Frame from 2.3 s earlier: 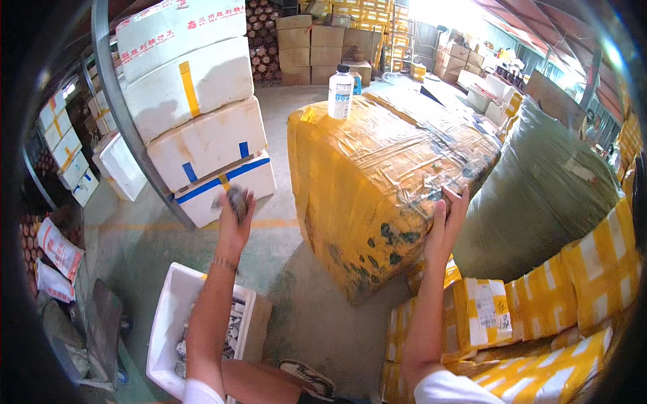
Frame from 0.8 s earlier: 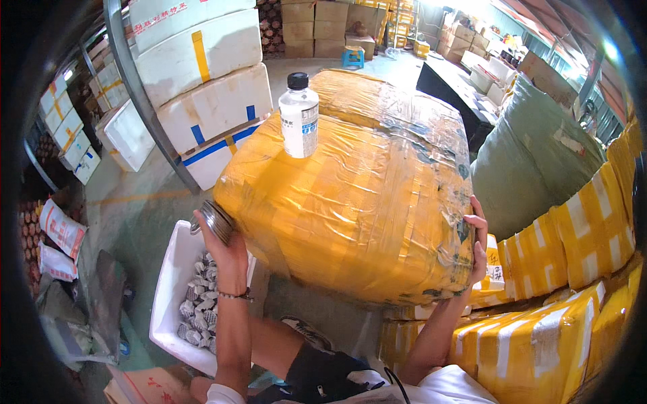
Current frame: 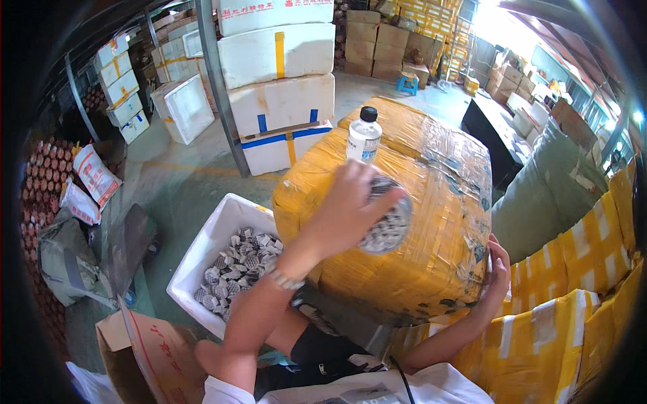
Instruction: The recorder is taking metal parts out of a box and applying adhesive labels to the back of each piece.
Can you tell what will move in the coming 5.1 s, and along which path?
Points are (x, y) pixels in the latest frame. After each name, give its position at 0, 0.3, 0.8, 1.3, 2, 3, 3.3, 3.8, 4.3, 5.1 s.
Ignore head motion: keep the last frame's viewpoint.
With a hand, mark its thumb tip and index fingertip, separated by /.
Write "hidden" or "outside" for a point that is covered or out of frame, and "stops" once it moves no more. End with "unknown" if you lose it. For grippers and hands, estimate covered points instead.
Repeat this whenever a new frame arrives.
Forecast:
large yellow taped box: (394, 217) (366, 220) stops
stack of perforated metal discs: (384, 215) (399, 209) hidden hidden hidden hidden hidden hidden hidden hidden
left hand: (398, 198)/(372, 179) (403, 181)/(381, 165) (213, 403)/(211, 401) outside outside outside outside outside outside outside
right hand: (501, 260)/(489, 242) (414, 255)/(431, 227) (372, 212)/(376, 197) (342, 247)/(345, 235) outside (196, 401)/(191, 394) outside outside outside (255, 394)/(251, 392)

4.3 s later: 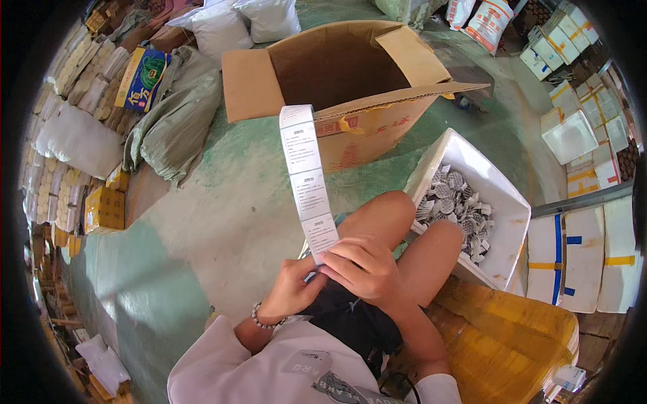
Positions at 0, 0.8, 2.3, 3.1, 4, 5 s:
stack of perforated metal discs: hidden hidden (438, 263) (428, 239) (432, 236) (432, 236)
strip of labels on blue backing: (307, 187) (270, 172) (340, 160) stops
white adhesive label: (322, 238) hidden (485, 381) (444, 268) (433, 274) (425, 294)
perforated metal disc: hidden hidden hidden hidden (391, 247) (406, 281)
left hand: (325, 272)/(331, 258) (282, 244)/(284, 235) (413, 264)/(436, 227) (408, 259)/(422, 217) (399, 265)/(401, 229) (411, 271)/(418, 263)
right hand: (330, 264)/(331, 252) (399, 279)/(399, 271) (466, 396)/(473, 392) (440, 287)/(443, 279) (431, 284)/(451, 282) (426, 288)/(439, 290)

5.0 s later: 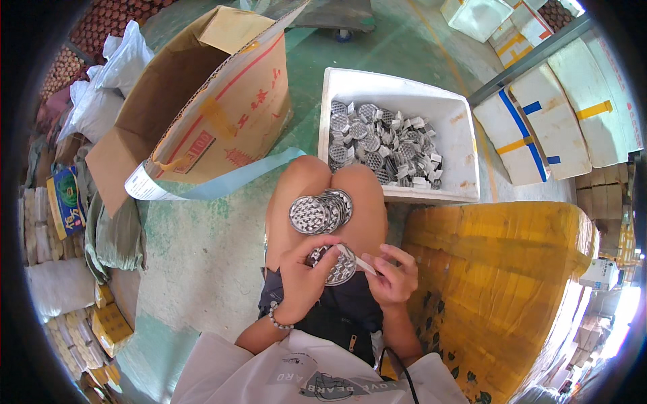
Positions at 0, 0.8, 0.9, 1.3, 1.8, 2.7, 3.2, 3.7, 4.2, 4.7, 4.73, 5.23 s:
white adhesive label: (364, 266) (356, 283) (354, 280) (361, 282) (353, 287) (346, 292) (344, 290) (348, 296) (340, 302) (345, 307) (345, 304) (335, 289)
perforated metal disc: (334, 264) (337, 288) (336, 286) (339, 288) (343, 292) (343, 298) (335, 295) (334, 301) (335, 312) (332, 312) (332, 311) (320, 295)
left hand: (333, 250)/(336, 238) (341, 270)/(346, 260) (337, 266)/(343, 257) (345, 273)/(348, 265) (343, 272)/(345, 271) (339, 275)/(341, 267) (331, 272)/(333, 267) (335, 280)/(339, 276) (335, 292)/(342, 279) (334, 293)/(343, 280) (333, 290)/(341, 277) (324, 275)/(321, 263)
right hand: (364, 257)/(375, 256) (364, 264)/(360, 259) (368, 264)/(366, 259) (371, 271)/(372, 269) (363, 272)/(357, 270) (364, 288)/(370, 275) (358, 301)/(364, 295) (358, 292)/(363, 282) (339, 292)/(338, 277) (340, 287)/(355, 262) (343, 293)/(360, 266) (336, 283)/(329, 272)

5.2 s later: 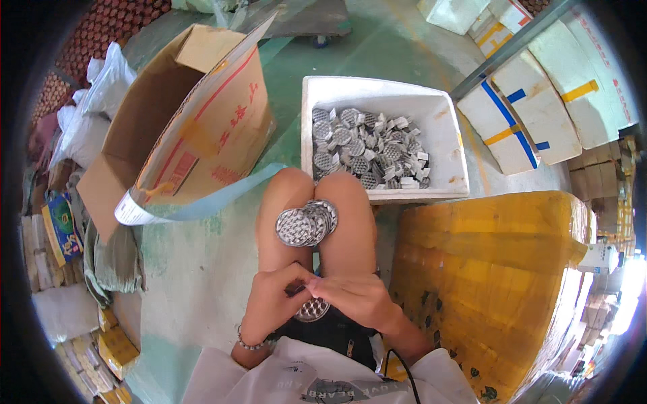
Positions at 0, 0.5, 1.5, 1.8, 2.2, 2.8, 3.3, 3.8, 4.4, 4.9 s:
strip of labels on blue backing: (187, 210) (187, 210) (187, 210) (187, 210) (187, 210) (173, 187) (188, 240) (185, 254) (184, 243) (172, 248)
white adhesive label: (325, 299) (317, 287) (383, 173) hidden hidden hidden hidden hidden hidden hidden
perforated metal disc: (311, 306) (315, 298) (370, 172) hidden hidden hidden hidden hidden hidden hidden
white adhesive label: hidden hidden hidden hidden hidden hidden hidden hidden (234, 272) (230, 285)
left hand: (314, 285)/(311, 274) (311, 283)/(321, 267) (300, 235)/(302, 221) (282, 238)/(285, 228) (179, 238)/(154, 242) (216, 208)/(178, 186) (234, 271)/(226, 260) (239, 294)/(239, 281) (250, 299)/(249, 291) (252, 306)/(249, 301)
right hand: (326, 293)/(318, 283) (330, 288)/(323, 278) (385, 166)/(389, 164) (379, 180)/(384, 181) (389, 168)/(391, 167) (257, 211)/(250, 198) (241, 254)/(229, 244) (250, 288)/(235, 280) (245, 290)/(234, 281) (247, 296)/(240, 291)

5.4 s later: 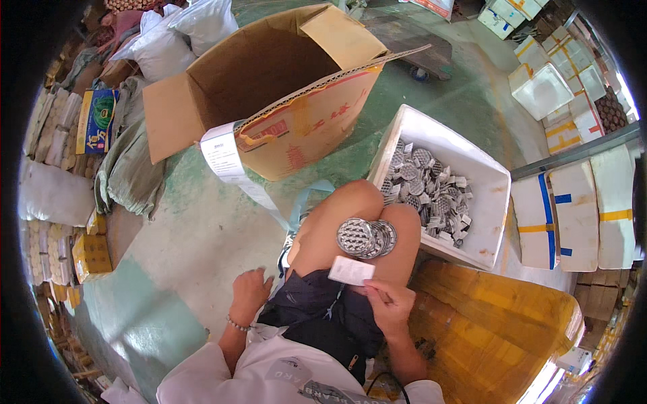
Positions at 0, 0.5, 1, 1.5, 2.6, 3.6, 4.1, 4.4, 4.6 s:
white adhesive label: (351, 271) (396, 273) (373, 274) (377, 277) (383, 288) (376, 300) (378, 307) stops
perforated metal disc: hidden (351, 238) (360, 289) (360, 295) (364, 303) (363, 311) (367, 319) stops
left hand: (270, 273)/(261, 261) (342, 235)/(350, 217) (355, 278)/(365, 260) (362, 273)/(368, 267) (362, 279)/(371, 275) (363, 292)/(368, 284) (367, 303)/(379, 291) stops
right hand: (364, 285)/(366, 278) (404, 280)/(412, 277) (388, 279)/(394, 276) (390, 279)/(396, 275) (391, 288)/(401, 283) (377, 304)/(395, 301) (374, 308)/(392, 310) (377, 312)/(393, 309) (381, 310)/(397, 306)

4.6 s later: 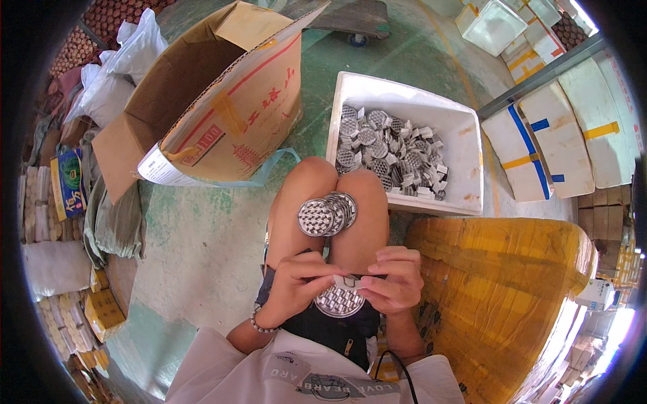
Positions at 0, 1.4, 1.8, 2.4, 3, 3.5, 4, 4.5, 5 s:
white adhesive label: (349, 282) (350, 288) (355, 288) (351, 270) (348, 255) (347, 262) (361, 243) (419, 167) hidden
perforated metal disc: (339, 297) (339, 314) (341, 316) (344, 308) (339, 287) (344, 295) (341, 269) (404, 170) hidden
left hand: (335, 279)/(345, 266) (345, 292)/(347, 287) (348, 295)/(350, 289) (350, 289)/(354, 281) (339, 261)/(337, 258) (344, 268)/(342, 263) (337, 263)/(341, 240) (252, 220)/(260, 208) (186, 217)/(181, 207)
right hand: (351, 286)/(365, 278) (347, 285)/(349, 278) (353, 284)/(352, 279) (360, 281)/(359, 267) (350, 260)/(352, 251) (350, 255)/(351, 248) (354, 240)/(356, 233) (425, 162)/(422, 159) (397, 180)/(399, 180)

